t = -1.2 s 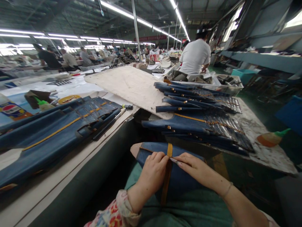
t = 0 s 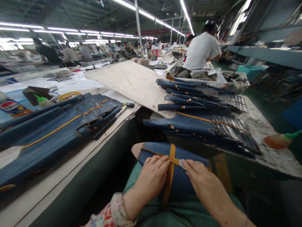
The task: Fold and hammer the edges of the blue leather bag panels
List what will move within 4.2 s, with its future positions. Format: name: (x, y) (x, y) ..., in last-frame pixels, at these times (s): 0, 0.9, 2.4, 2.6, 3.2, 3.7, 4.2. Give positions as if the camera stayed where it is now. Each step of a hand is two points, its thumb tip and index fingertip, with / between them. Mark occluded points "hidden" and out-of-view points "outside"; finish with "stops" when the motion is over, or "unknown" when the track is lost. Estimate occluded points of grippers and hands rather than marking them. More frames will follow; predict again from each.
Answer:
blue leather bag panel with tan seams: (174, 170) (167, 171) (170, 171) stops
small mallet with black handle: (115, 119) (115, 119) (115, 116) (119, 115) (152, 160) (155, 176) (154, 168)
small white folding tool: (182, 164) (158, 156) (180, 171) (181, 171) (187, 174) stops
left hand: (165, 170)/(171, 163) (151, 165)/(156, 156) (109, 127)/(109, 123) (116, 123)/(114, 123) (136, 184)/(137, 188) (136, 193)/(136, 197) (139, 189)/(141, 187)
right hand: (190, 172)/(180, 162) (166, 163)/(156, 157) (191, 184)/(179, 173) (190, 187)/(182, 173) (194, 190)/(186, 175) stops

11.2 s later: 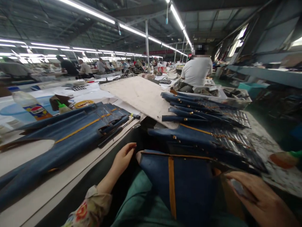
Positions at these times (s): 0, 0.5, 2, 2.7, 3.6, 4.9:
blue leather bag panel with tan seams: (177, 183) (185, 183) (171, 173) (177, 174) (176, 182) (174, 181)
small white folding tool: (237, 187) (217, 210) (216, 183) (190, 176) (180, 173) (175, 166)
left hand: (137, 151)/(139, 146) (184, 177)/(194, 169) (208, 193)/(212, 185) (181, 182)/(187, 174) (168, 178)/(172, 170) (165, 176)/(170, 169)
right hand: (233, 188)/(226, 176) (224, 214)/(212, 197) (225, 196)/(218, 181) (195, 186)/(188, 175) (185, 177)/(177, 171) (182, 173)/(174, 167)

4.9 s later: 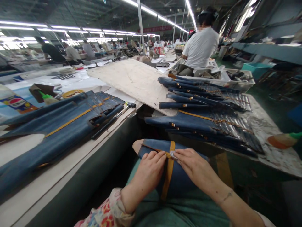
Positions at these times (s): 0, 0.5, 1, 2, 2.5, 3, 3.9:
small mallet with black handle: (116, 119) (116, 119) (116, 119) (117, 114) (151, 160) (152, 164) (156, 164)
small white folding tool: (173, 154) (161, 152) (143, 146) (180, 167) (187, 171) (187, 171) (191, 175)
left hand: (163, 164)/(168, 157) (154, 162)/(160, 153) (139, 155)/(143, 149) (113, 122)/(111, 122) (135, 176)/(133, 183) (136, 185)/(138, 182) (139, 179)/(141, 179)
right hand: (180, 160)/(171, 155) (168, 158)/(160, 153) (149, 152)/(142, 147) (189, 181)/(181, 168) (195, 185)/(187, 171) (196, 185)/(187, 172) (200, 189)/(190, 175)

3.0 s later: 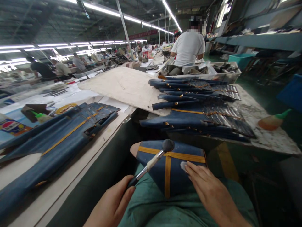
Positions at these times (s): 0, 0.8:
left hand: (135, 188)/(138, 185) (138, 181)/(141, 181)

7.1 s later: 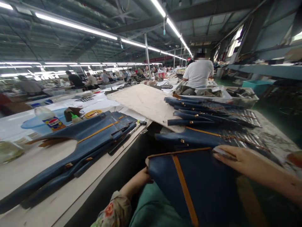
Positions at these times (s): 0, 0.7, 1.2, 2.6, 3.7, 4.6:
blue leather bag panel with tan seams: (189, 183) (196, 189) (188, 182) (184, 179) (188, 188) (187, 185)
small white folding tool: (220, 151) (247, 218) (250, 215) (217, 182) (191, 175) (189, 175)
left hand: (156, 178)/(157, 171) (195, 185)/(204, 176) (203, 192)/(210, 182) (206, 189)/(210, 181) (181, 183)/(184, 172) (181, 182)/(187, 177)
right hand: (216, 158)/(218, 163) (240, 215)/(231, 205) (241, 208)/(231, 198) (225, 192)/(214, 180) (195, 180)/(188, 174) (194, 179)/(186, 175)

